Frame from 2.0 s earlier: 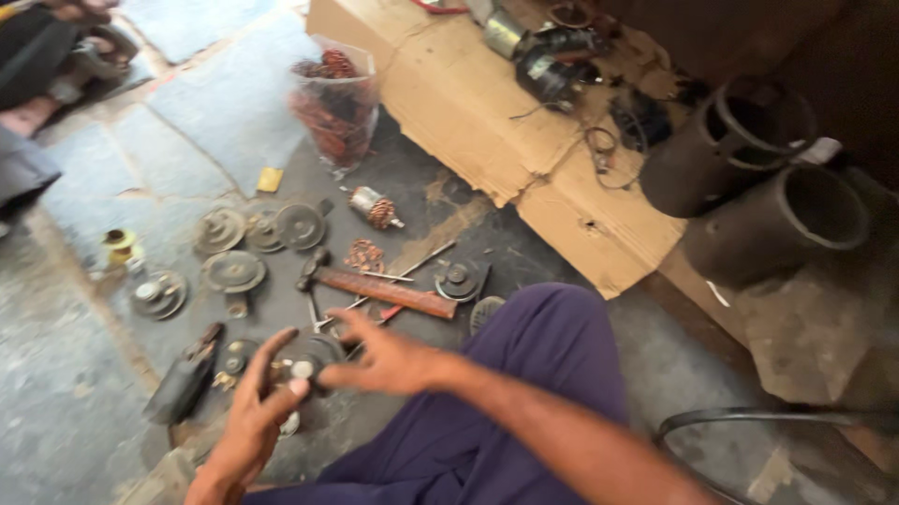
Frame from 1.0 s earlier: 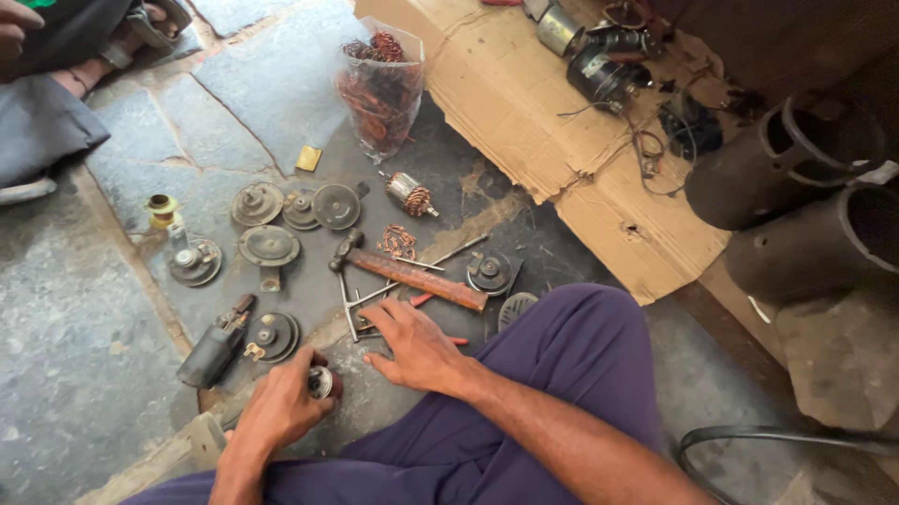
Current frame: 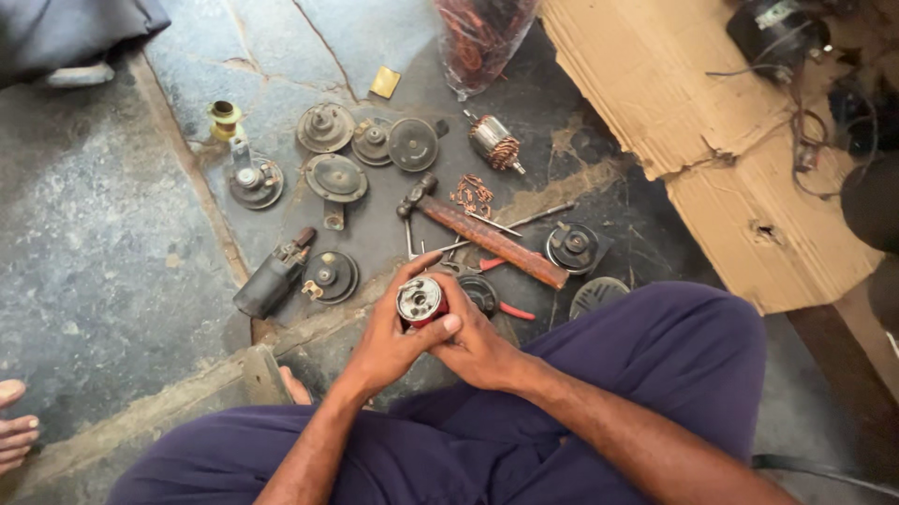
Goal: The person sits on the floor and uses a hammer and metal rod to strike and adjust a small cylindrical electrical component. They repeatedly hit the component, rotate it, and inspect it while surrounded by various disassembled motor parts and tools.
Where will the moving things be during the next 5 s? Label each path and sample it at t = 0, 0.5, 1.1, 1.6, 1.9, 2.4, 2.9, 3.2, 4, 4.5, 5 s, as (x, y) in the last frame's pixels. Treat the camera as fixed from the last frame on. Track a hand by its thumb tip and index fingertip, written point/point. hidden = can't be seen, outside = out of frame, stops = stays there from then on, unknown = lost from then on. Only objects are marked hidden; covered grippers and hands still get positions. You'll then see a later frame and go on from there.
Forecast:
red cylindrical solenoid: (421, 302) (394, 298) (397, 316) (409, 321) (410, 323) (406, 310) (398, 305) (386, 295) (388, 298) (394, 316) (395, 305)
wooden-handled ball-peen hammer: (486, 237) (486, 237) (486, 237) (486, 237) (486, 237) (486, 237) (471, 236) (478, 221) (539, 350) (496, 295) (528, 278)
left hand: (458, 323)/(441, 256) (434, 311)/(414, 268) (436, 328)/(416, 294) (423, 329)/(421, 299) (428, 333)/(419, 295) (427, 323)/(413, 290) (423, 316)/(410, 289) (406, 304)/(387, 277) (396, 305)/(378, 291) (401, 318)/(386, 298) (398, 304)/(376, 294)
right hand: (419, 340)/(419, 279) (438, 314)/(420, 263) (441, 281)/(427, 256) (407, 333)/(418, 281) (414, 323)/(418, 289) (432, 281)/(427, 255) (462, 253)/(475, 215) (470, 230)/(481, 194) (511, 351)/(504, 310) (503, 316)/(497, 263) (528, 304)/(528, 252)

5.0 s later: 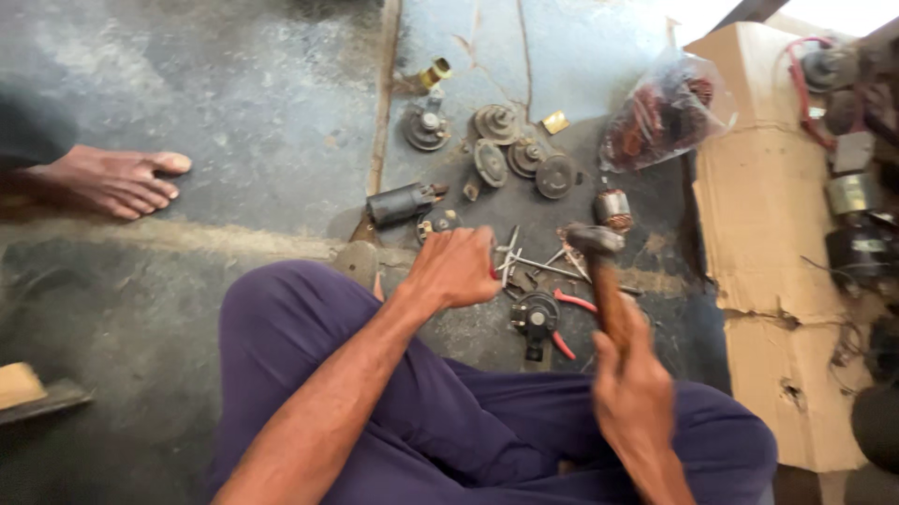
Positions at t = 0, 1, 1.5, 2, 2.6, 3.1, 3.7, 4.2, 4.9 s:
red cylindrical solenoid: (496, 267) (498, 277) (493, 275) (498, 271) (492, 239) (500, 245) (508, 306) (509, 307) (444, 303)
wooden-handled ball-peen hammer: (611, 309) (611, 372) (569, 332) (638, 313) (573, 291) (573, 291) (584, 302) (582, 297) (587, 295)
left hand: (491, 272)/(478, 255) (493, 285)/(481, 264) (482, 287)/(479, 269) (495, 287)/(490, 252) (505, 271)/(498, 240) (509, 287)/(504, 252) (480, 349)/(511, 312) (480, 350)/(515, 318) (428, 340)/(448, 308)
right hand: (596, 330)/(621, 291) (583, 373)/(618, 341) (565, 357)/(586, 314) (622, 335)/(636, 325) (598, 272)/(562, 280) (603, 274)/(564, 282) (617, 289)/(578, 288) stops

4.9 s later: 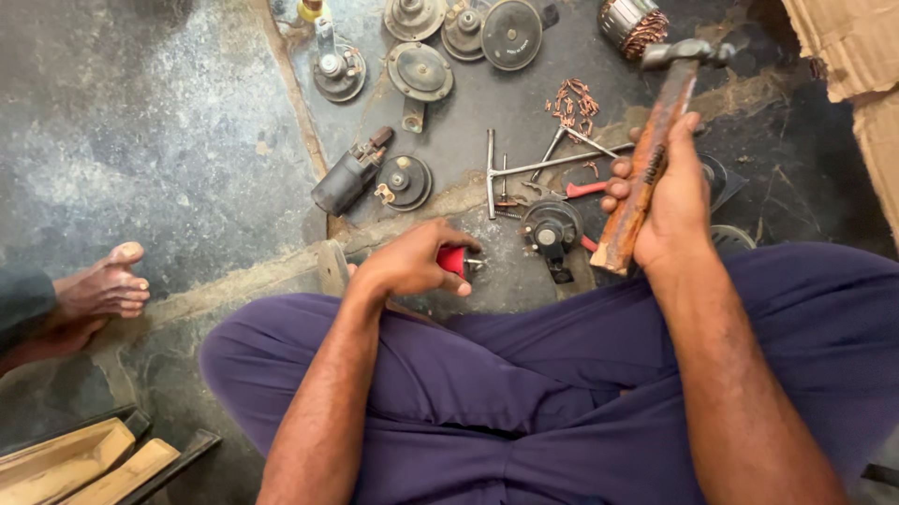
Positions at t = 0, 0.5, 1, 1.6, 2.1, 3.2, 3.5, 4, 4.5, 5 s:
red cylindrical solenoid: (452, 262) (444, 240) (456, 235) (424, 262) (424, 262) (440, 238) (448, 242) (455, 247) (449, 253) (438, 263)
wooden-handled ball-peen hammer: (650, 151) (823, 137) (685, 147) (677, 143) (634, 168) stops
left hand: (464, 297)/(477, 248) (453, 257)/(452, 222) (463, 258)/(463, 213) (409, 192)/(395, 154) (396, 243)/(373, 224) (436, 259)/(427, 208) (446, 255)/(432, 192) (448, 229)/(424, 173) (448, 269)/(426, 205) (433, 277)/(436, 230)
right hand: (700, 116)/(635, 137) outside/(804, 127) (680, 126)/(674, 123) (642, 177)/(698, 108) (483, 310)/(516, 302) (447, 309)/(421, 297) (449, 298)/(431, 288) (460, 286)/(447, 278) (490, 280)/(486, 263) (717, 157)/(722, 134)

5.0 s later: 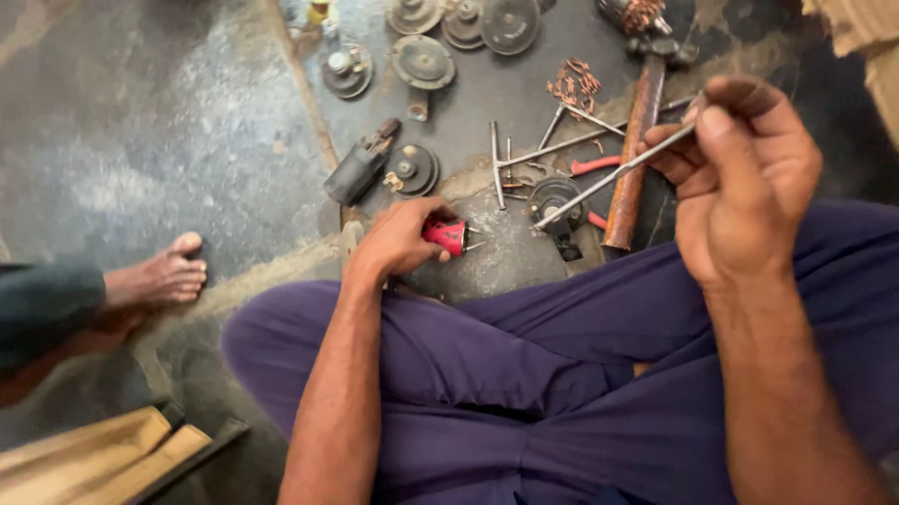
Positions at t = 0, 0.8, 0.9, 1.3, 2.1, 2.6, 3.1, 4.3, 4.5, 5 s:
red cylindrical solenoid: (447, 236) (476, 199) (481, 187) (439, 197) (443, 213) (449, 224) (458, 208) (470, 224) (471, 228) hidden
thin metal rod: (618, 173) (611, 186) (616, 182) (629, 171) (602, 208) (535, 234) (505, 211) (488, 211) (486, 207) (472, 214)
left hand: (445, 258)/(449, 215) (466, 247)/(478, 193) (474, 239)/(482, 178) (469, 243)/(464, 170) (463, 265)/(473, 197) (450, 254)/(460, 206) (451, 236)/(462, 197) (458, 250)/(476, 206) (458, 252)/(475, 210) (473, 233)/(473, 207)
right hand: (699, 109)/(703, 87) (622, 158)/(618, 135) (632, 156)/(634, 132) (636, 156)/(637, 132) (597, 162)/(602, 141) (543, 239)/(540, 221) (511, 213)/(513, 204) (492, 210)/(498, 187) (489, 206)/(490, 179) (477, 206)/(481, 183)

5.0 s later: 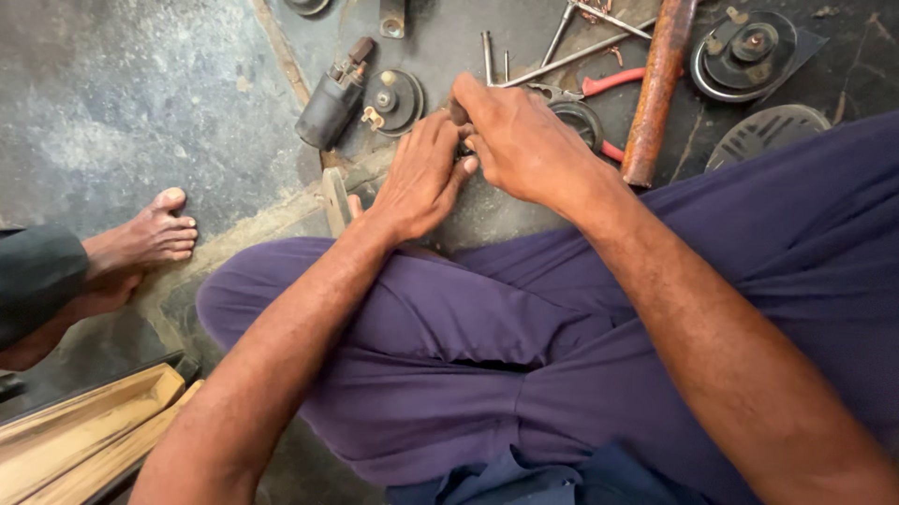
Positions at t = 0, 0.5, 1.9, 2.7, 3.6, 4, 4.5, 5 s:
wooden-handled ball-peen hammer: (659, 81) (659, 81) (582, 241) (596, 216) (691, 157) (665, 159) (565, 216) (758, 318)
thin metal rod: (466, 143) hidden (486, 145) (474, 138) (460, 117) (477, 138) stops
left hand: (473, 164)/(469, 131) (467, 157)/(476, 138) (467, 171)/(470, 152) (464, 164)/(465, 145) (461, 143)/(460, 132) (469, 156)/(470, 138) (463, 164)/(466, 142) (464, 166)/(466, 145)
right hand: (468, 134)/(467, 104) (459, 118)/(483, 71) (547, 220)/(578, 159) (581, 182)/(599, 129) (648, 128)/(684, 72) (650, 133)/(667, 73) (544, 198)/(567, 124) (571, 188)/(597, 121)

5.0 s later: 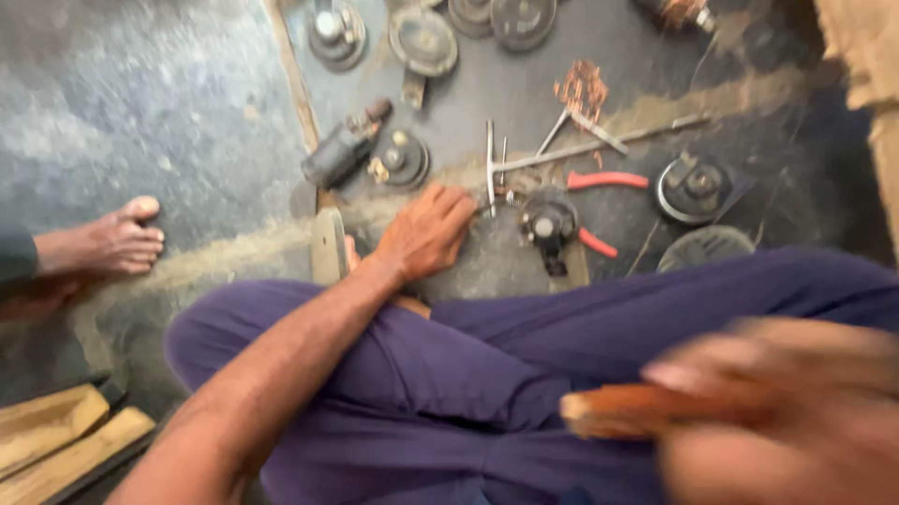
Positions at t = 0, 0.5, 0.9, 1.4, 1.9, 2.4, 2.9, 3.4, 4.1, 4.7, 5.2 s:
wooden-handled ball-peen hammer: (730, 400) (604, 299) (603, 286) (588, 286) (561, 284) (546, 289) (571, 318) (608, 291) (591, 272) (542, 274) (695, 343)
thin metal rod: (482, 209) (459, 186) (460, 194) (463, 200) (467, 198) (469, 206) (474, 214) (441, 172) (451, 193) (457, 198) (465, 201)
left hand: (465, 228)/(471, 210) (458, 208)/(457, 198) (460, 215)/(460, 205) (460, 219)/(459, 205) (461, 220)/(460, 204) (459, 224)/(462, 207) (460, 230)/(461, 218) (447, 200)/(442, 193) (452, 207)/(450, 195) (454, 211)/(454, 196) (455, 219)/(456, 202)
right hand: (577, 268)/(601, 215) (598, 260)/(605, 217) (593, 259)/(602, 212) (577, 265)/(598, 208) (547, 262)/(564, 210) (533, 264)/(550, 212) (541, 260)/(556, 214) (610, 248)/(617, 202) (581, 253)/(605, 198) (528, 257)/(551, 200) (602, 269)/(617, 203)

